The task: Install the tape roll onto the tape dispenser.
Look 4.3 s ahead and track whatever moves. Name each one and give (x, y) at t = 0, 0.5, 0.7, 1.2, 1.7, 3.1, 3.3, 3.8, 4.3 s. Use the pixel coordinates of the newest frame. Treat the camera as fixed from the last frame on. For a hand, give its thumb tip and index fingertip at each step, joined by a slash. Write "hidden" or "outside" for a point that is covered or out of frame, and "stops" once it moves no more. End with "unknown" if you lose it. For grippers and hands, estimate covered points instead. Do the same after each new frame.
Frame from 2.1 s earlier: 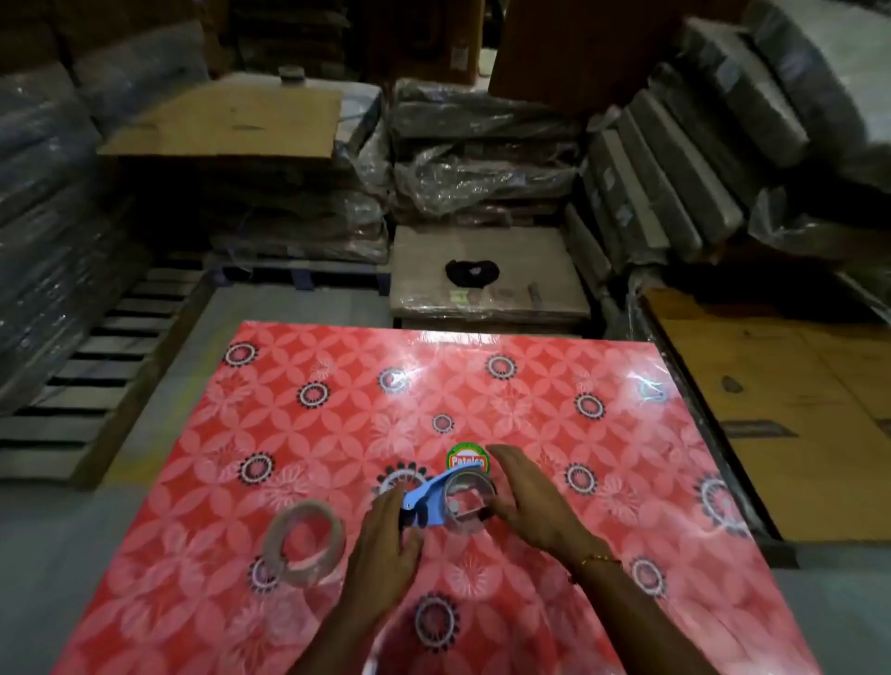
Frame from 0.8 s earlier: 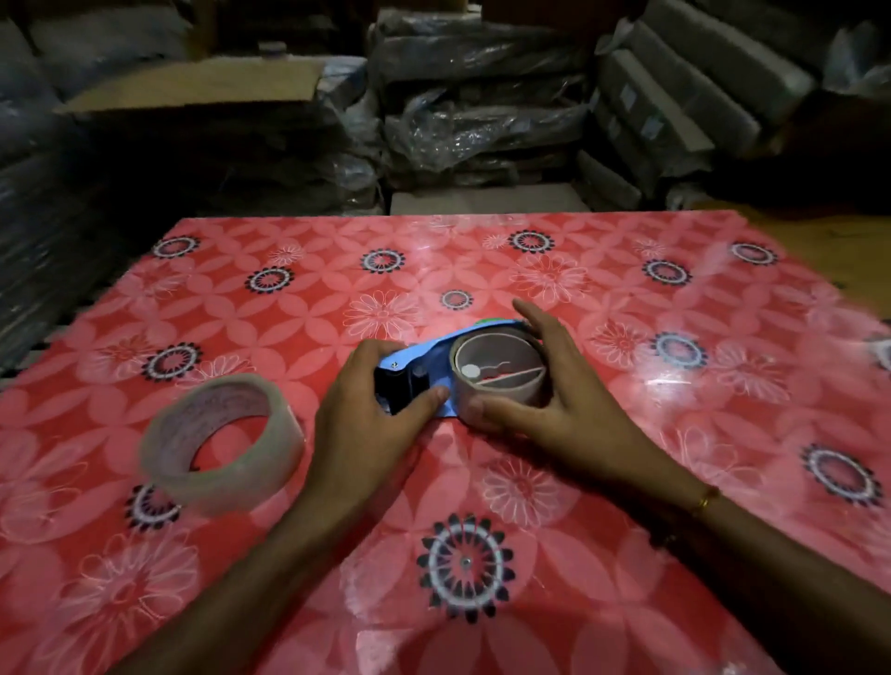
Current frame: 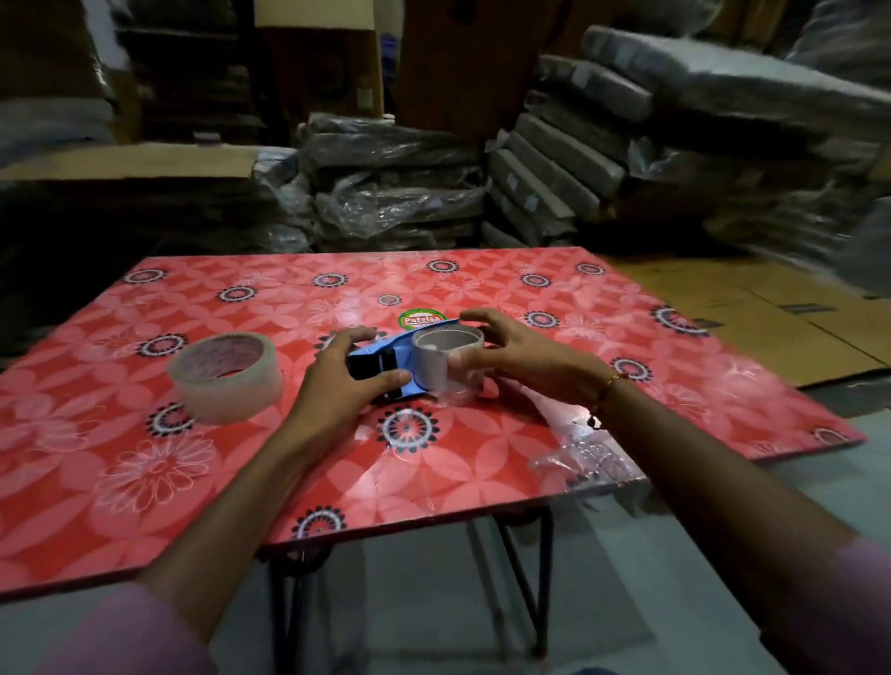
blue tape dispenser: (401, 362) (401, 356) (399, 353) (380, 349) (367, 356) (385, 336) stops
nearly empty tape roll: (448, 358) (432, 363) (434, 365) (432, 368) (430, 343) (399, 367) (389, 358) (376, 366) (381, 374)
left hand: (410, 378)/(383, 341) (391, 377)/(366, 356) (395, 373)/(361, 360) (391, 376)/(356, 366) (396, 367)/(352, 364) (398, 389)/(378, 338) (377, 368)/(379, 352) (321, 334)/(369, 375) (325, 334)/(372, 400)
right hand: (454, 360)/(455, 323) (409, 390)/(458, 325) (406, 392)/(453, 334) (406, 397)/(440, 337) (399, 378)/(452, 311) (417, 365)/(435, 327) (427, 359)/(432, 327) (382, 420)/(403, 324) (384, 419)/(409, 322)

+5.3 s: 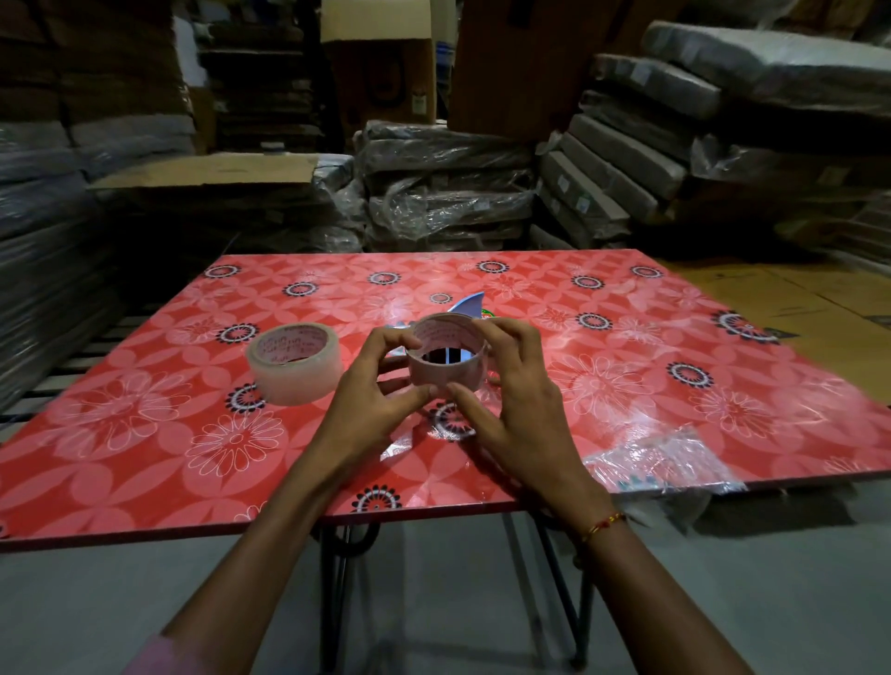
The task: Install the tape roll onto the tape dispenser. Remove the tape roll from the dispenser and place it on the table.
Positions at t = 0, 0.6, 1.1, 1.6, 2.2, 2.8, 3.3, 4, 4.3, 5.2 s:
nearly empty tape roll: (447, 353) (455, 354) (446, 355) (451, 364) (453, 351) (545, 363) (632, 360) (689, 365) stops
left hand: (444, 391)/(423, 350) (447, 391)/(424, 318) (458, 395)/(426, 326) (468, 408)/(442, 337) (485, 387)/(425, 311) (540, 408)/(532, 310) (511, 374)/(510, 351) (493, 369)/(496, 368) (485, 368)/(490, 366) (326, 383)/(235, 305)
right hand: (450, 383)/(475, 317) (447, 395)/(489, 312) (469, 383)/(490, 310) (464, 371)/(487, 316) (489, 347)/(497, 315) (508, 402)/(561, 317) (602, 380)/(655, 317) (661, 372)/(707, 321) (543, 365)/(558, 326) (436, 396)/(438, 367)

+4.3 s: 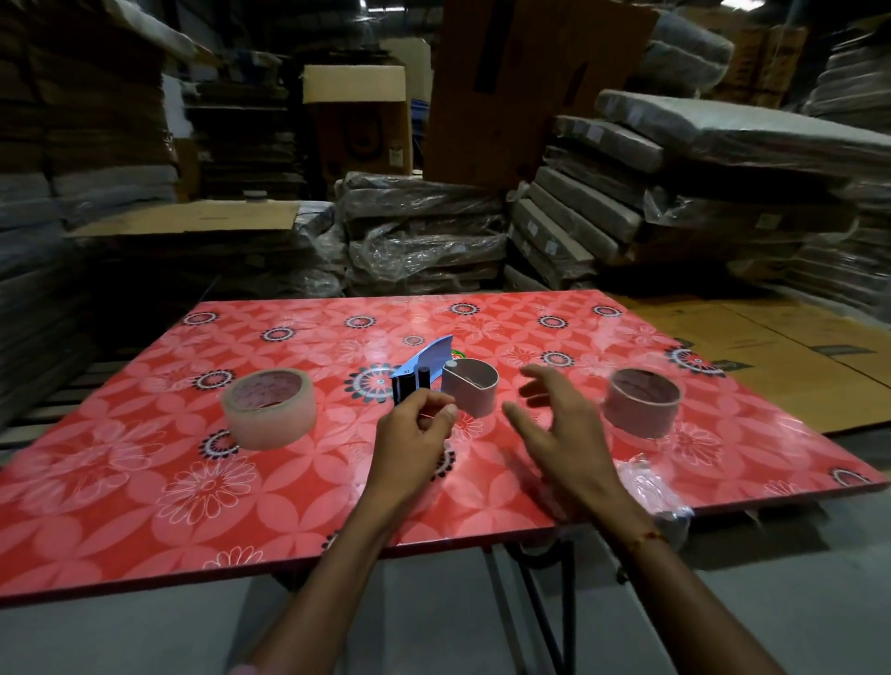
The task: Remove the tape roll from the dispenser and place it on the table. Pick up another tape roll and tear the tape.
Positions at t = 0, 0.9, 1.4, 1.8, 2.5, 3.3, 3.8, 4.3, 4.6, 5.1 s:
full clear tape roll: (269, 408) (271, 404) (313, 408) (391, 388) (416, 406) (407, 415) (410, 410) (412, 407) (441, 413) (427, 405)
left hand: (451, 408)/(457, 406) (301, 426)/(214, 354) (340, 424)/(261, 357) (402, 411)/(356, 360) (420, 442)/(394, 361) (426, 465)/(396, 379) (419, 456)/(378, 365) (425, 453)/(380, 373) (396, 422)/(398, 393) (388, 415)/(401, 417)
right hand: (504, 403)/(517, 366) (405, 436)/(407, 408) (408, 433)/(409, 406) (420, 407)/(426, 364) (433, 420)/(438, 369) (422, 437)/(437, 373) (390, 482)/(435, 365) (415, 449)/(452, 362) (477, 383)/(459, 384) (417, 435)/(451, 362)

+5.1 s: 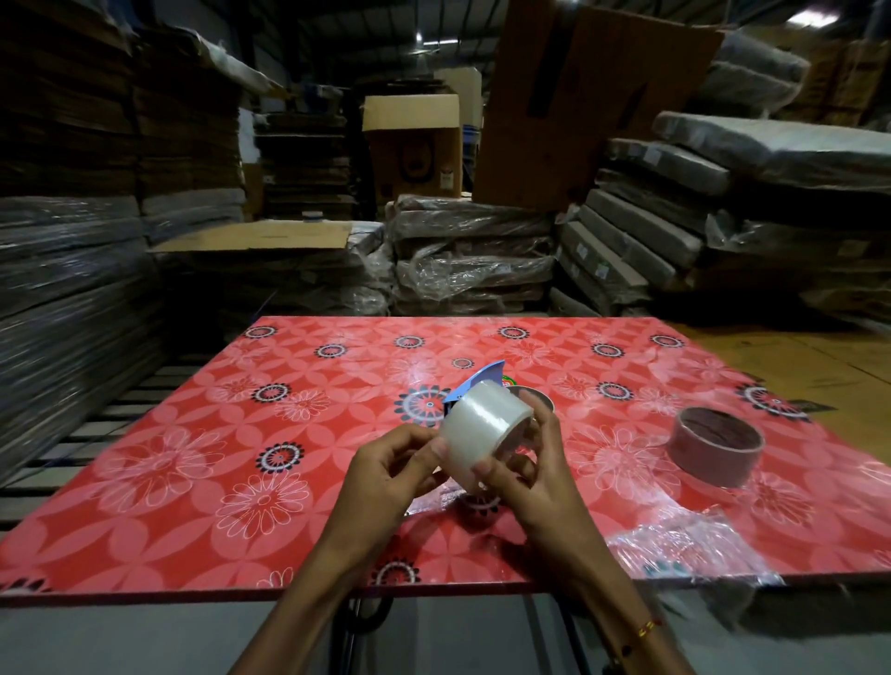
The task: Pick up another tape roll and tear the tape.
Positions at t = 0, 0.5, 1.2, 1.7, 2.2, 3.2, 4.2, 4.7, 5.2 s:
full clear tape roll: (483, 436) (461, 454) (455, 464) (458, 471) (460, 474) (469, 468) (469, 461) stops
left hand: (442, 444)/(455, 447) (442, 463)/(465, 391) (430, 461)/(446, 404) (432, 440)/(444, 418) (433, 439)/(447, 423) (436, 438)/(455, 416) (437, 441)/(440, 413) (434, 453)/(440, 428) (424, 447)/(429, 445)
right hand: (475, 469)/(509, 392) (460, 471)/(484, 392) (456, 479)/(463, 431) (455, 485)/(469, 427) (453, 490)/(471, 427) (455, 486)/(478, 421) (450, 481)/(479, 418) stops

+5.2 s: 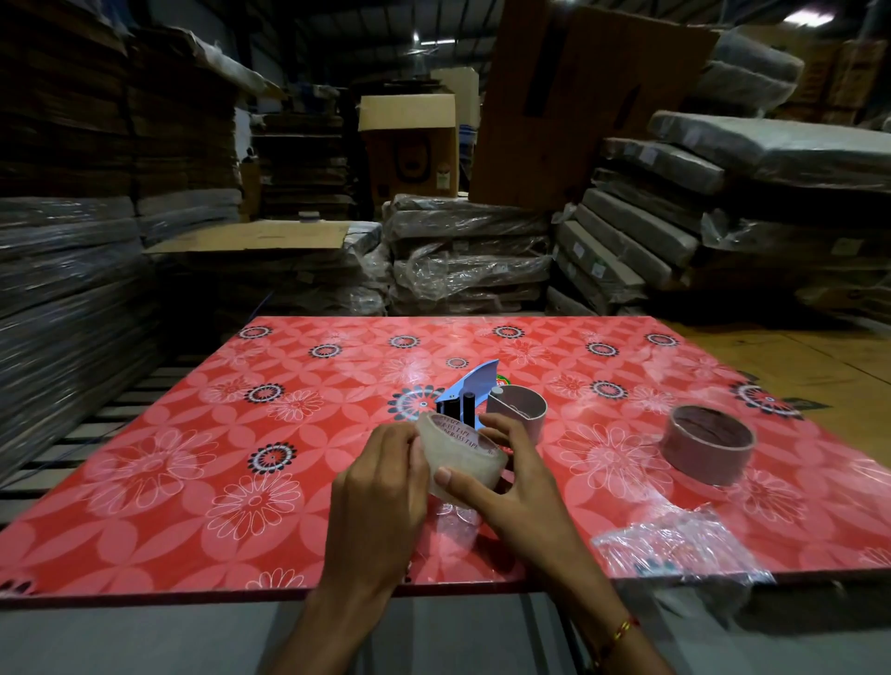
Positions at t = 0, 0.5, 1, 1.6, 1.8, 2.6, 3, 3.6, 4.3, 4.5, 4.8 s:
full clear tape roll: (461, 458) (465, 455) (483, 441) (478, 441) stops
left hand: (415, 446)/(420, 445) (423, 442)/(424, 446) (438, 441)/(440, 441) (449, 430)/(440, 429) (440, 422)/(434, 432) (449, 410)/(449, 415) (436, 412)/(436, 427) (433, 395)/(433, 404) (420, 430)/(434, 431) (415, 420)/(427, 421) (417, 419)/(431, 421)
right hand: (440, 478)/(473, 416) (443, 473)/(477, 415) (472, 452)/(500, 415) (470, 445)/(489, 418) (467, 447)/(492, 417) (464, 450)/(489, 416) (448, 463)/(493, 405) (463, 462)/(496, 400) (461, 462)/(500, 402) (472, 458)/(504, 399) (464, 456)/(502, 401)

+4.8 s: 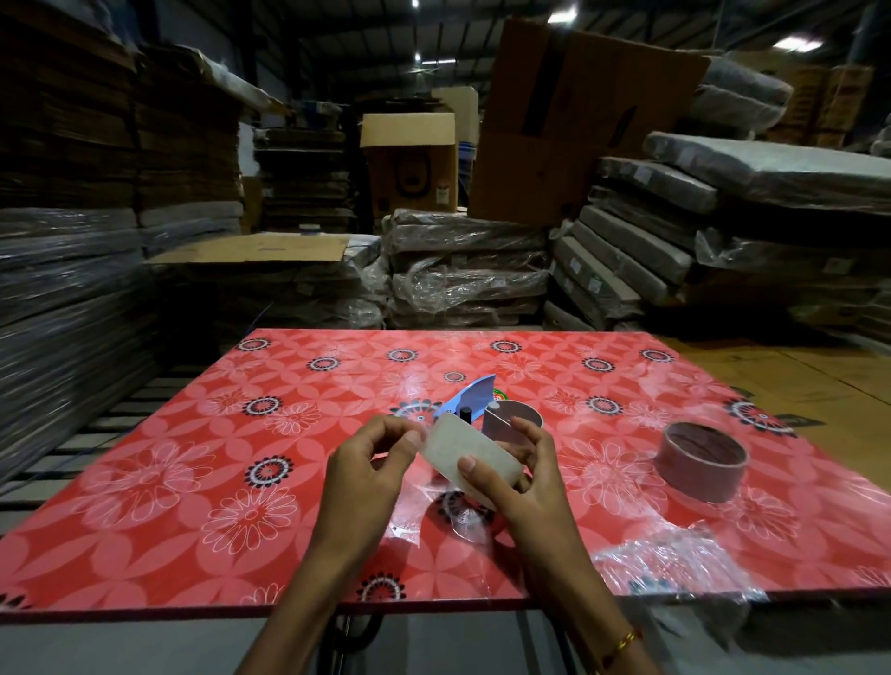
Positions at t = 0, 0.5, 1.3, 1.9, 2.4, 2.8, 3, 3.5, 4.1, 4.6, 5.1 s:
left hand: (414, 434)/(428, 436) (410, 434)/(425, 435) (448, 459)/(441, 442) (426, 441)/(425, 454) (413, 449)/(414, 444) (409, 447)/(435, 445) (436, 438)/(436, 450) (420, 437)/(427, 445) (410, 420)/(416, 434) (400, 426)/(412, 440) (396, 421)/(403, 436)
right hand: (460, 471)/(498, 417) (470, 476)/(501, 419) (467, 476)/(501, 415) (467, 476)/(503, 414) (463, 472)/(500, 417) (464, 476)/(500, 419) (461, 477)/(499, 418) (459, 483)/(495, 417) (463, 476)/(482, 422) (477, 477)/(487, 424) (482, 476)/(486, 425)

